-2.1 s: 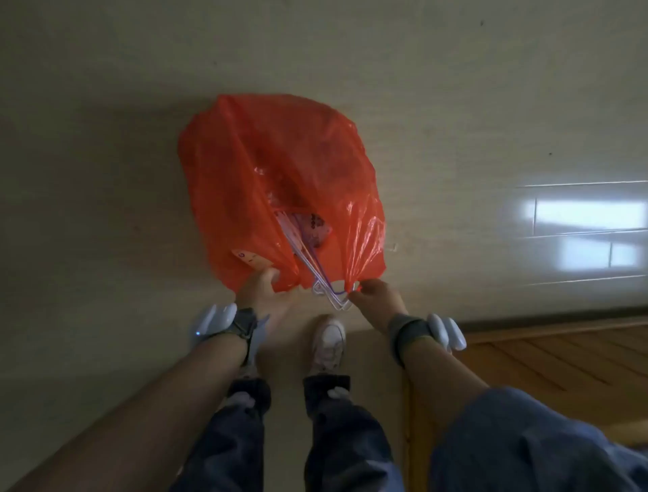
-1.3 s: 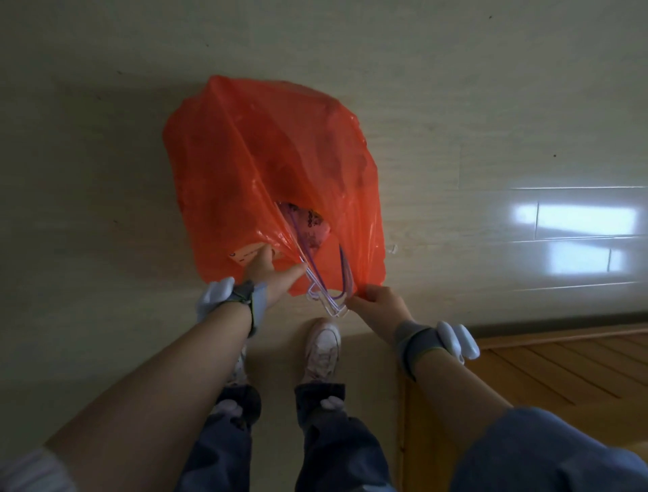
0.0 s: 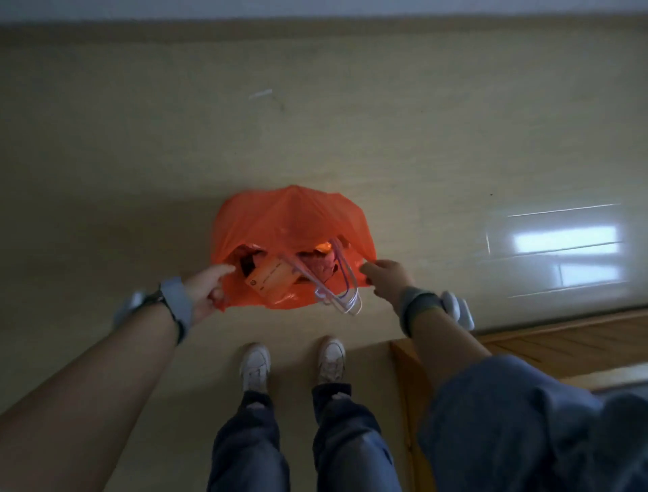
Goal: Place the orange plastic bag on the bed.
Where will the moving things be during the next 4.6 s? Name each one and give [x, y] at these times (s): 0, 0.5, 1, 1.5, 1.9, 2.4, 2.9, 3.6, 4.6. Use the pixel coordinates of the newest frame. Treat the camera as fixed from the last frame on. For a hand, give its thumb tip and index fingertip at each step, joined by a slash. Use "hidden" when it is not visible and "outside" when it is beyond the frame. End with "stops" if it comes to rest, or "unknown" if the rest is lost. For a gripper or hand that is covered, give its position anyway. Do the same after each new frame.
orange plastic bag: [293, 243] outside hidden hidden hidden hidden hidden hidden hidden
bunch of white and purple hangers: [329, 279] outside hidden hidden hidden hidden hidden hidden outside
yellow-orange tissue pack: [271, 276] outside hidden hidden hidden hidden hidden hidden outside
right hand: [358, 267]/[356, 279] outside unknown

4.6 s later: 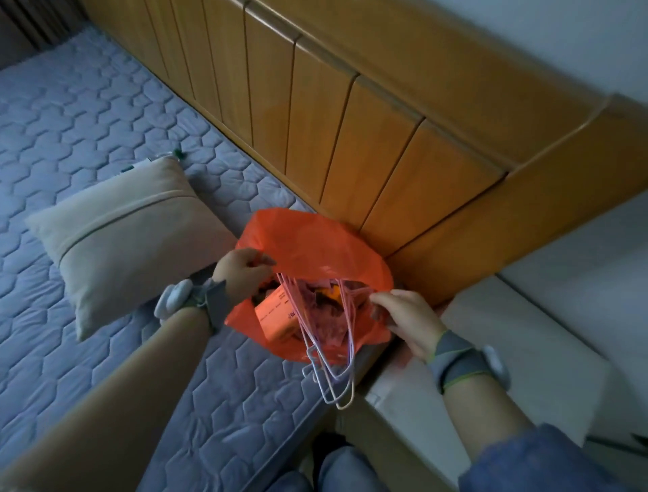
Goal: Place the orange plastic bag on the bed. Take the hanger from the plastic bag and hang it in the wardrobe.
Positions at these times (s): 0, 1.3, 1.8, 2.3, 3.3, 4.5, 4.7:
orange plastic bag: [309, 276] [307, 297] [313, 290] [304, 299] stops
bunch of white and purple hangers: [324, 335] [324, 366] [324, 366] [320, 354] [342, 355] [339, 361] [333, 364]
yellow-orange tissue pack: [278, 312] [284, 338] stops
left hand: [267, 268]/[273, 264] [279, 385]/[290, 374] [285, 355]/[284, 325] [284, 360]/[283, 336] [264, 379]/[267, 371] [304, 301]/[319, 294] [308, 305]/[318, 291]
right hand: [367, 295]/[372, 308] [334, 376]/[333, 361] [358, 347]/[360, 347] [329, 352]/[340, 352] [362, 327]/[373, 346] [355, 394]/[358, 384] [349, 408]/[351, 389]

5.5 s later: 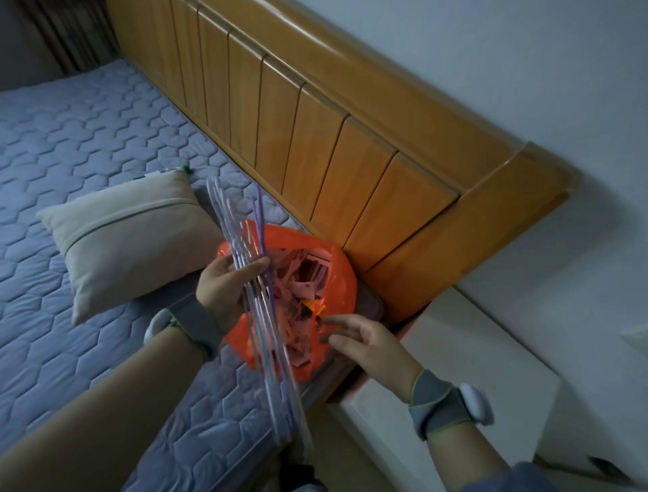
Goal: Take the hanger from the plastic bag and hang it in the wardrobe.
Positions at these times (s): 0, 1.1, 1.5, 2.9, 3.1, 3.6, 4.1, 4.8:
bunch of white and purple hangers: [261, 309] [193, 363] [194, 372] outside outside [598, 469] [554, 410] [550, 403]
yellow-orange tissue pack: hidden [266, 327] [273, 332] outside outside outside [630, 447] [578, 382]
left hand: [267, 262]/[269, 261] [204, 342]/[200, 332] [205, 354]/[202, 342] [510, 448]/[514, 443] [589, 479]/[582, 467] [609, 433]/[591, 422] [560, 383]/[551, 374] [540, 386]/[538, 375]
right hand: [331, 339]/[322, 321] [263, 339]/[288, 326] [267, 337]/[296, 322] outside outside outside [641, 456]/outside [588, 387]/[579, 391]

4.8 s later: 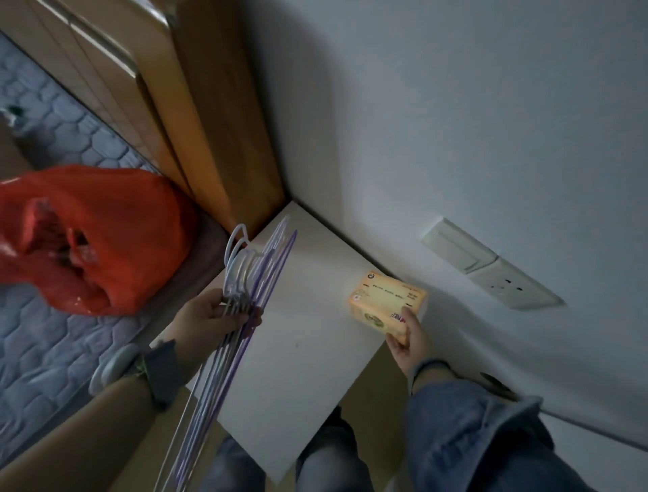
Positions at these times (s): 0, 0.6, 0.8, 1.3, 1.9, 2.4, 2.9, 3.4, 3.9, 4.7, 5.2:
bunch of white and purple hangers: [231, 340] [257, 354] [262, 354] [267, 353] [191, 412] outside hidden hidden hidden hidden hidden
left hand: [241, 318]/[250, 305] [266, 337]/[272, 323] [271, 331]/[280, 320] [286, 333]/[291, 322] [236, 405]/[252, 388] outside unknown
right hand: [399, 308]/[394, 313] [394, 315]/[393, 313] [397, 322]/[395, 315] [416, 376]/[410, 376] outside outside unknown

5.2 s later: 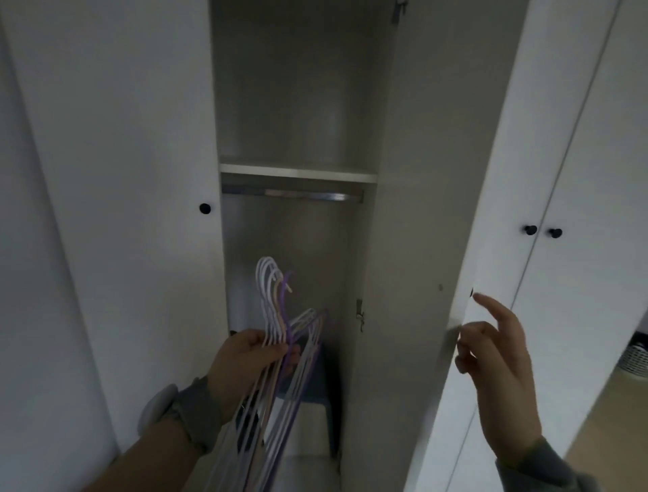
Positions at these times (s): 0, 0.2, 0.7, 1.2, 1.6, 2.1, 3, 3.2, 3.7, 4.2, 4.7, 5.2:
bunch of white and purple hangers: [273, 380] [264, 386] [211, 406] [236, 337] [266, 298] [294, 247] [316, 233] [313, 235] [307, 237] [301, 231] [309, 239] [309, 239]
white wardrobe door with black knob: [425, 254] [421, 223] stops
left hand: [283, 348]/[288, 345] [278, 354]/[282, 353] [221, 369]/[226, 367] [241, 314]/[243, 316] [276, 274]/[275, 279] [302, 230]/[306, 232] [315, 207]/[314, 206] [311, 217]/[309, 214] [310, 224]/[310, 220] [305, 232]/[301, 233] [298, 246]/[295, 244] [276, 295]/[277, 290]
right hand: [467, 329]/[470, 296] [419, 355]/[421, 332] [324, 353]/[321, 339] [307, 274]/[306, 261] [322, 257]/[320, 250] [336, 230]/[334, 225] [343, 234]/[344, 230] [343, 237]/[344, 233] [341, 240]/[342, 236] [340, 247]/[340, 244] [337, 262]/[336, 257] [329, 303]/[330, 291]

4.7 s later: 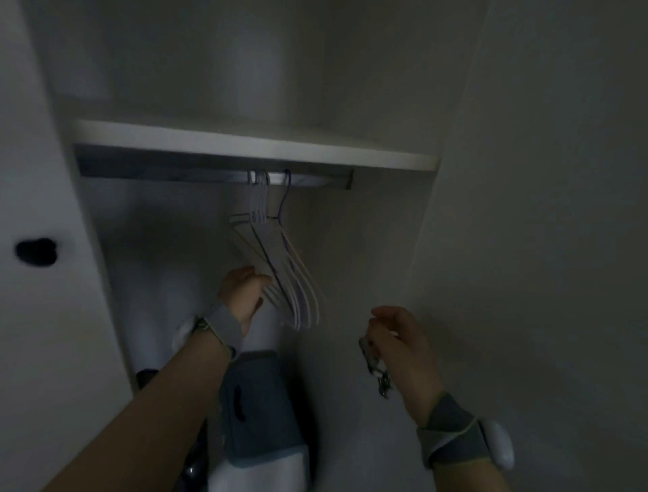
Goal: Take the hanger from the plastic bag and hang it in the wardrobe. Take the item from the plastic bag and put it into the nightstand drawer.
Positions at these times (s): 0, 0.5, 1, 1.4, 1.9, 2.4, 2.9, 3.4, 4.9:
white wardrobe door with black knob: [542, 269] [542, 269] [542, 269] [542, 269] [542, 269] [529, 355] [562, 376] [401, 307] [272, 455]
left hand: [272, 280]/[267, 278] [280, 448]/[288, 446] outside outside unknown
right hand: [370, 323]/[368, 314] [435, 480]/[453, 470] outside outside outside outside outside outside unknown

